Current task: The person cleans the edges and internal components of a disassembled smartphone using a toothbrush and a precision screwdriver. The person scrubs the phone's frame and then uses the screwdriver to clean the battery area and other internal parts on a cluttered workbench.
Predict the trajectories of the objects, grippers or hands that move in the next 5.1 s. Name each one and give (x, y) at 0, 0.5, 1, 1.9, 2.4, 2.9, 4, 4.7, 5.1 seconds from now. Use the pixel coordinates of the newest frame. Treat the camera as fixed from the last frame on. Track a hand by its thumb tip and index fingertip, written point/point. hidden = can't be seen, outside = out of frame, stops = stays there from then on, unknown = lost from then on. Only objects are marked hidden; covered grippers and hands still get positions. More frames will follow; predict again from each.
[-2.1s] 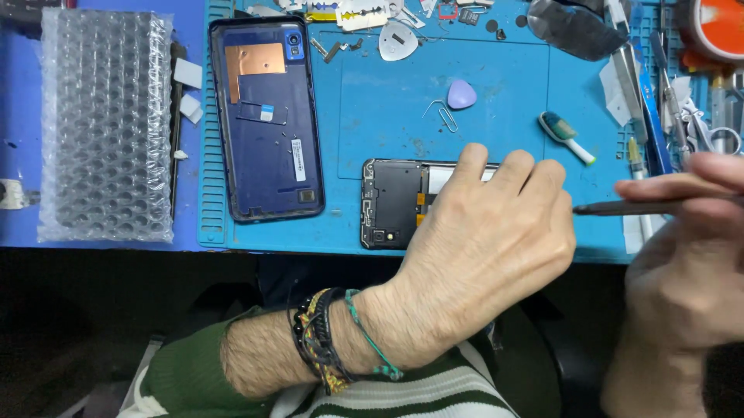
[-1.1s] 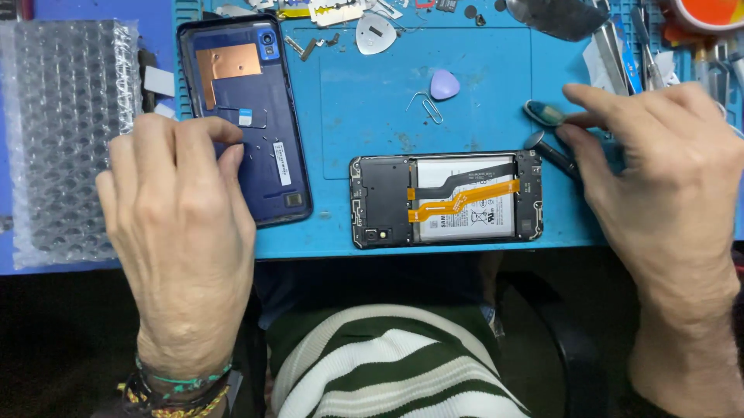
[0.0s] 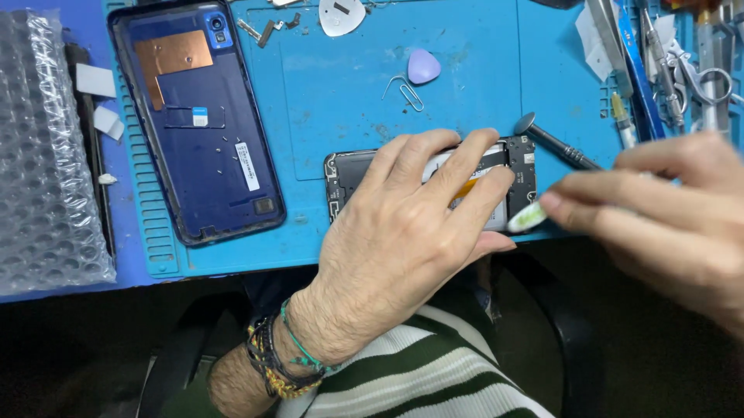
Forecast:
dark precision screwdriver: (565, 151) (565, 151) (565, 151) (565, 151) (565, 151) (565, 151) (677, 168) (643, 180) (654, 197)
white and green toothbrush: (532, 215) (521, 232) (534, 204) (544, 201) (562, 189) (530, 228) (582, 83) stops
opened smartphone with exposed battery: (431, 189) (429, 193) (427, 188) (430, 189) (433, 188) (433, 192) (431, 180) (432, 177) (431, 174)
left hand: (499, 236)/(495, 167) (500, 251)/(497, 171) (503, 248)/(496, 170) (510, 252)/(502, 176) (507, 253)/(500, 172) (511, 251)/(504, 173) (505, 227)/(492, 161) (501, 221)/(494, 155) (514, 222)/(511, 158)
right hand: (596, 214)/(559, 199) (592, 226)/(553, 209) (575, 225)/(542, 207) (570, 219)/(547, 214) (586, 222)/(559, 208) (590, 226)/(557, 202) (706, 167)/(693, 121) (668, 164)/(667, 155) (668, 198)/(663, 151)

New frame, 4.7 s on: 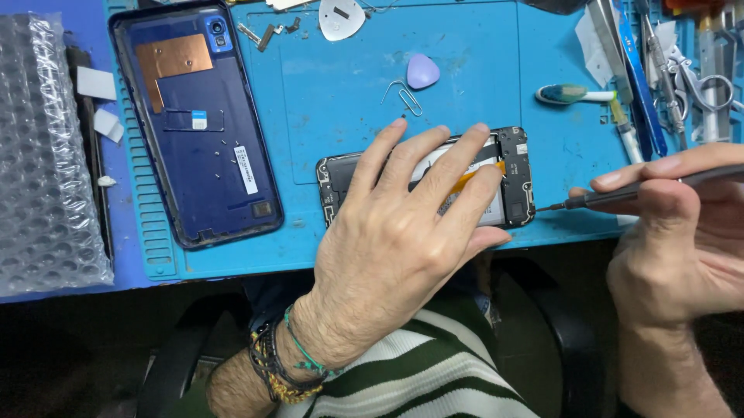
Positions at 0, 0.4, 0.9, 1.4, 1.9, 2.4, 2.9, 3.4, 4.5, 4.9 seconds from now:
dark precision screwdriver: (637, 192) (646, 210) (652, 222) (643, 223) (638, 216) (634, 220) (642, 221) (617, 232) (647, 241) (655, 229)
left hand: (496, 232)/(487, 166) (510, 233)/(505, 169) (572, 242)/(611, 192) (507, 238)/(559, 141) (503, 235)/(549, 139) (502, 234)/(545, 137) (531, 245)/(569, 160) (592, 246)/(596, 216) (602, 248)/(603, 216) (541, 226)/(543, 217)
right hand: (665, 174)/(664, 165) (665, 210)/(659, 162) (695, 209)/(674, 188) (678, 215)/(670, 181) (704, 211)/(691, 192) (691, 199)/(687, 174) (657, 227)/(669, 171) (658, 215)/(719, 205) (682, 227)/(736, 213) (689, 218)/outside

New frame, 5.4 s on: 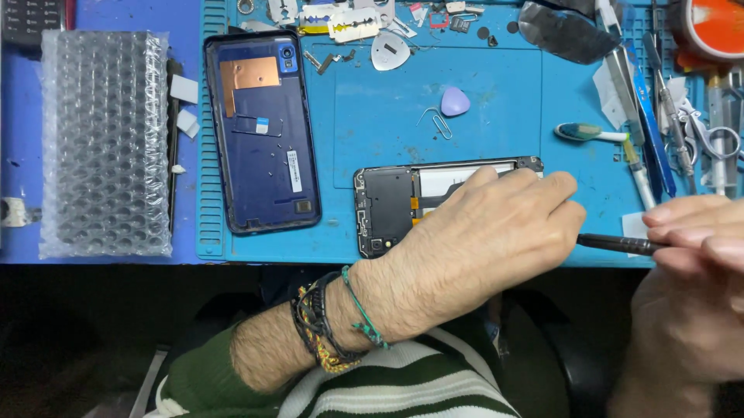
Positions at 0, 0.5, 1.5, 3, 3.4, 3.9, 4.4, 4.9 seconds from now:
dark precision screwdriver: (637, 246) (649, 239) (667, 242) hidden (663, 240) (647, 199) (642, 214) (621, 212)
opened smartphone with exposed battery: (449, 207) (448, 206) (437, 205) (431, 213) (431, 213) (448, 209) (454, 212) (454, 212)
left hand: (552, 224)/(547, 226) (555, 227)/(553, 221) (549, 214)/(537, 221) (301, 153)/(296, 148) (235, 139)/(238, 119) (488, 234)/(497, 187) (516, 219)/(556, 171) (630, 233)/(610, 202)
right hand: (678, 246)/(701, 243) (702, 246)/(711, 200) (696, 211)/(695, 208) unknown

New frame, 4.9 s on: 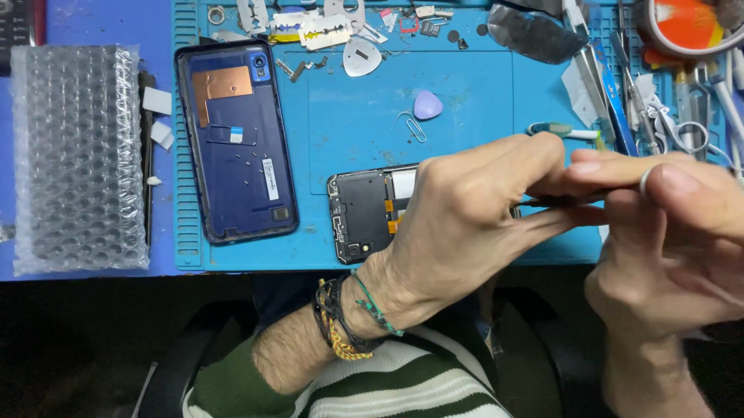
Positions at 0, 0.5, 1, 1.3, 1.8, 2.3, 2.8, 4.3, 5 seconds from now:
dark precision screwdriver: (581, 199) (589, 195) (583, 198) (595, 199) (601, 189) (603, 194) (607, 197) (630, 203) (623, 206)
opened smartphone with exposed battery: (425, 208) (425, 208) (422, 206) (421, 208) (420, 211) (423, 210) (422, 208) (408, 212) (408, 212)
left hand: (589, 219)/(567, 189) (568, 218)/(556, 191) (503, 200)/(508, 196) (509, 194)/(507, 199) (517, 195)/(510, 199) (520, 188)/(514, 196) (522, 191)/(514, 199) (418, 179)/(426, 180) (247, 171)/(213, 115)
right hand: (628, 183)/(680, 173) (623, 182)/(654, 175) (605, 183)/(652, 164) (623, 185)/(659, 163) (644, 182)/(668, 150) (662, 185)/(678, 161) (652, 187)/(686, 153) (707, 191)/(689, 144) (717, 191)/(699, 154)

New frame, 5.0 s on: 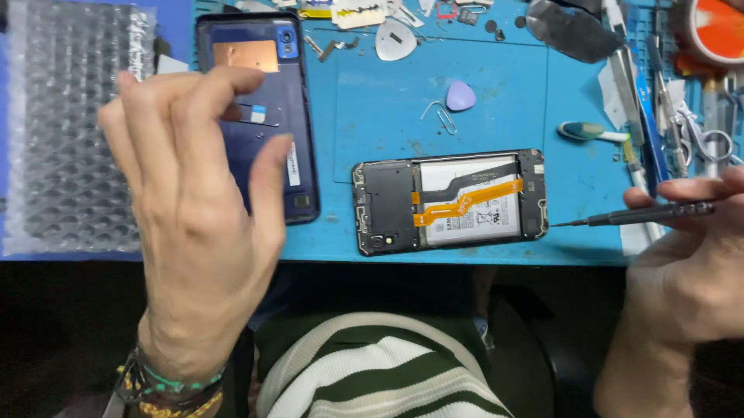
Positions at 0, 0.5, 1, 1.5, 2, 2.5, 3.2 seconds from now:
dark precision screwdriver: (651, 214) (649, 222) (635, 231) (611, 252) (614, 248) (626, 243) (634, 240)
left hand: (289, 147)/(267, 83) (487, 219)/(487, 189) (556, 257)/(580, 199) (588, 277)/(596, 226) (601, 276)/(590, 227) (536, 236)/(533, 244) (540, 235)/(533, 241)
right hand: outside/(733, 167) (703, 210)/(697, 185) (669, 250)/(724, 216) (628, 264)/(692, 241) (651, 256)/(698, 237) (665, 240)/(699, 223) (687, 247)/(723, 203)

